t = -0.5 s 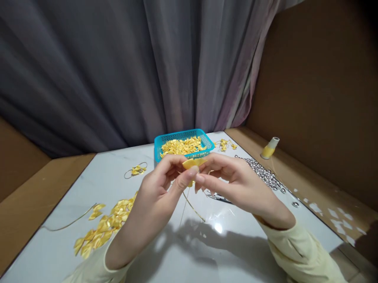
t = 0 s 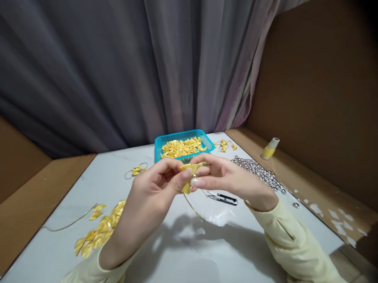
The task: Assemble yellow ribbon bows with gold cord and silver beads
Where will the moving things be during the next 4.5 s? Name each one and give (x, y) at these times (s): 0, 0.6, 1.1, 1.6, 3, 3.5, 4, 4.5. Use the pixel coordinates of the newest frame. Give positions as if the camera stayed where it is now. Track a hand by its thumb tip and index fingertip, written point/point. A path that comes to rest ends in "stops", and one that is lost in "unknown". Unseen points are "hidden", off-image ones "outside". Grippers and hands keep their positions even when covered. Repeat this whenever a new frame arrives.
yellow ribbon bow with silver bead: (190, 175) (188, 173) (187, 173) (191, 180) (197, 174) (200, 184) (197, 174) (196, 174)
left hand: (192, 173)/(188, 178) (190, 166)/(186, 174) (192, 166)/(188, 174) (198, 178)/(193, 184) (193, 172)/(195, 186) (197, 182)/(193, 200) (198, 175)/(195, 190) (202, 177)/(198, 189)
right hand: (194, 185)/(191, 171) (197, 215)/(186, 181) (200, 185)/(204, 203) (194, 184)/(200, 200) (200, 184)/(206, 193) (205, 199)/(208, 198) (202, 174)/(209, 186) (200, 177)/(210, 188)

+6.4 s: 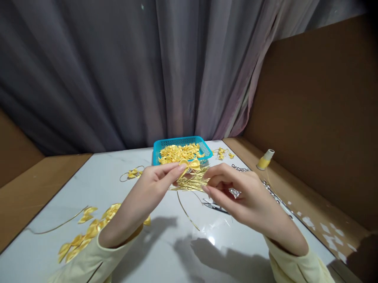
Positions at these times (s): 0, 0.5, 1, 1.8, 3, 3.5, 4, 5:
yellow ribbon bow with silver bead: (190, 167) (173, 211) (166, 215) (168, 218) (161, 224) hidden hidden (162, 214)
gold cord piece: (185, 212) (185, 212) (179, 216) (184, 206) (188, 199) stops
clear plastic scrap: (210, 228) (201, 223) (202, 222) stops
left hand: (188, 169)/(187, 181) (173, 207)/(175, 221) (166, 214)/(168, 222) (167, 219)/(168, 213) (160, 234)/(171, 227) (159, 233)/(172, 230) (188, 220)/(189, 213) (171, 177)/(191, 179)
right hand: (209, 191)/(207, 189) (209, 229)/(205, 224) (179, 205)/(180, 199) (182, 204)/(181, 197) (181, 194)/(180, 186) (177, 194)/(174, 187) (186, 165)/(187, 162) (184, 161)/(187, 164)

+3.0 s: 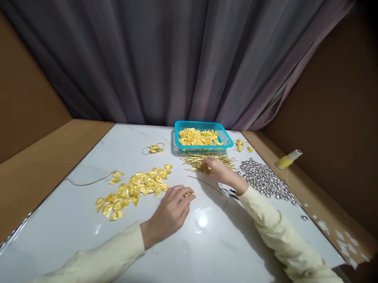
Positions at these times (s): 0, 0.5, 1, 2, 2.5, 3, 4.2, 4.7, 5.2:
yellow ribbon bow with silver bead: (189, 194) hidden hidden (190, 186) stops
gold cord piece: hidden hidden (206, 147) (220, 149) (216, 163) (223, 148) hidden hidden (206, 157)
left hand: (185, 202)/(196, 199) (184, 201)/(196, 201) (212, 196)/(211, 190) (209, 151)/(232, 157) (201, 147)/(231, 147) (217, 149)/(231, 145) (215, 156)/(213, 168) (213, 154)/(206, 171) (212, 148)/(210, 171)
right hand: (200, 172)/(199, 165) (196, 171)/(194, 165) (213, 145)/(213, 143) (221, 138)/(224, 142) (222, 137)/(225, 139) (220, 139)/(220, 140) (219, 153)/(211, 143) (216, 156)/(208, 144) (220, 159)/(208, 148)

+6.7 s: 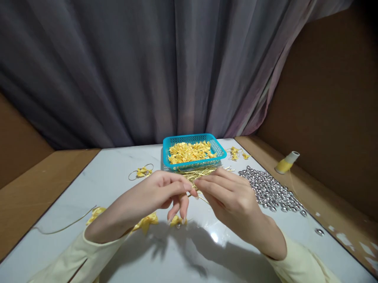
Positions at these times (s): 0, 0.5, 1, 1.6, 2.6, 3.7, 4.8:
yellow ribbon bow with silver bead: (178, 222) (178, 222) (178, 222) (178, 222) (184, 228) (202, 209) (208, 213)
gold cord piece: hidden (187, 193) (189, 195) (187, 197) (196, 245) (207, 228) (209, 227)
left hand: (192, 186)/(195, 202) (195, 182)/(196, 205) (190, 196)/(197, 207) (191, 188)/(194, 200) (185, 222)/(183, 227) (198, 214)/(203, 214) (200, 218)/(211, 218)
right hand: (203, 187)/(195, 190) (203, 188)/(194, 191) (201, 187)/(193, 188) (201, 188)/(193, 189) (204, 227)/(198, 239) (220, 211)/(209, 219) (226, 212)/(221, 223)

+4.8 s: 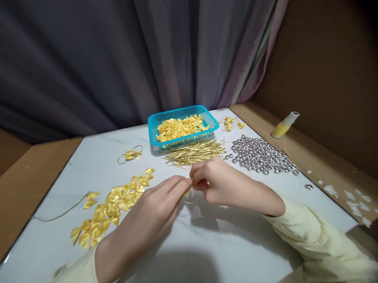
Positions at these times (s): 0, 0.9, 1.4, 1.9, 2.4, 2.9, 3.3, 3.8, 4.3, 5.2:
yellow ribbon bow with silver bead: (189, 189) (191, 188) (192, 181) (191, 180) (192, 189) (199, 193) (202, 193) (202, 186) (193, 187) (170, 197)
gold cord piece: (191, 202) (192, 205) (193, 201) (207, 192) (205, 213) (207, 212) (209, 214) (210, 202) (198, 211) (174, 228)
left hand: (181, 195)/(193, 194) (183, 192)/(192, 193) (184, 185)/(190, 183) (178, 169)/(182, 177) (190, 181)/(191, 197) (196, 191)/(195, 200) (198, 197)/(199, 202) (201, 189)/(203, 198) (192, 188)/(190, 206) (165, 203)/(164, 220)
right hand: (209, 185)/(203, 197) (210, 187)/(201, 198) (204, 181)/(200, 193) (206, 178)/(199, 190) (213, 185)/(204, 201) (217, 185)/(205, 199) (223, 191)/(227, 199) (218, 183)/(207, 184) (218, 169)/(205, 172) (187, 200)/(184, 193)

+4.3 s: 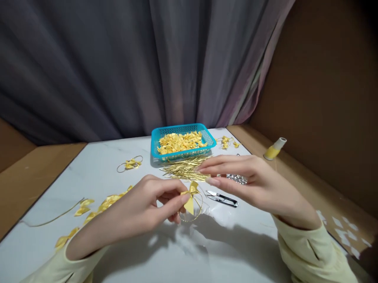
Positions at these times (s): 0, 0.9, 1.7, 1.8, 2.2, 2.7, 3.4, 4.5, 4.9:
yellow ribbon bow with silver bead: (190, 197) (171, 202) (178, 216) (176, 218) (177, 213) (180, 208) (182, 209) (180, 211) (181, 213)
gold cord piece: (193, 219) (172, 229) (185, 224) (185, 225) (187, 228) (189, 227) (190, 224) (190, 226) (196, 223)
left hand: (189, 197)/(186, 213) (167, 207)/(163, 223) (172, 219)/(166, 237) (174, 217)/(169, 234) (170, 219)/(176, 202) (173, 211)/(176, 206) (173, 210)/(180, 215) (181, 206)/(184, 207) (184, 199)/(184, 193)
right hand: (211, 181)/(201, 183) (185, 205)/(183, 199) (195, 212)/(186, 221) (190, 214)/(185, 224) (191, 211)/(190, 218) (194, 208)/(193, 218) (193, 206)/(195, 217) (192, 212)/(194, 220) (198, 205)/(195, 217)

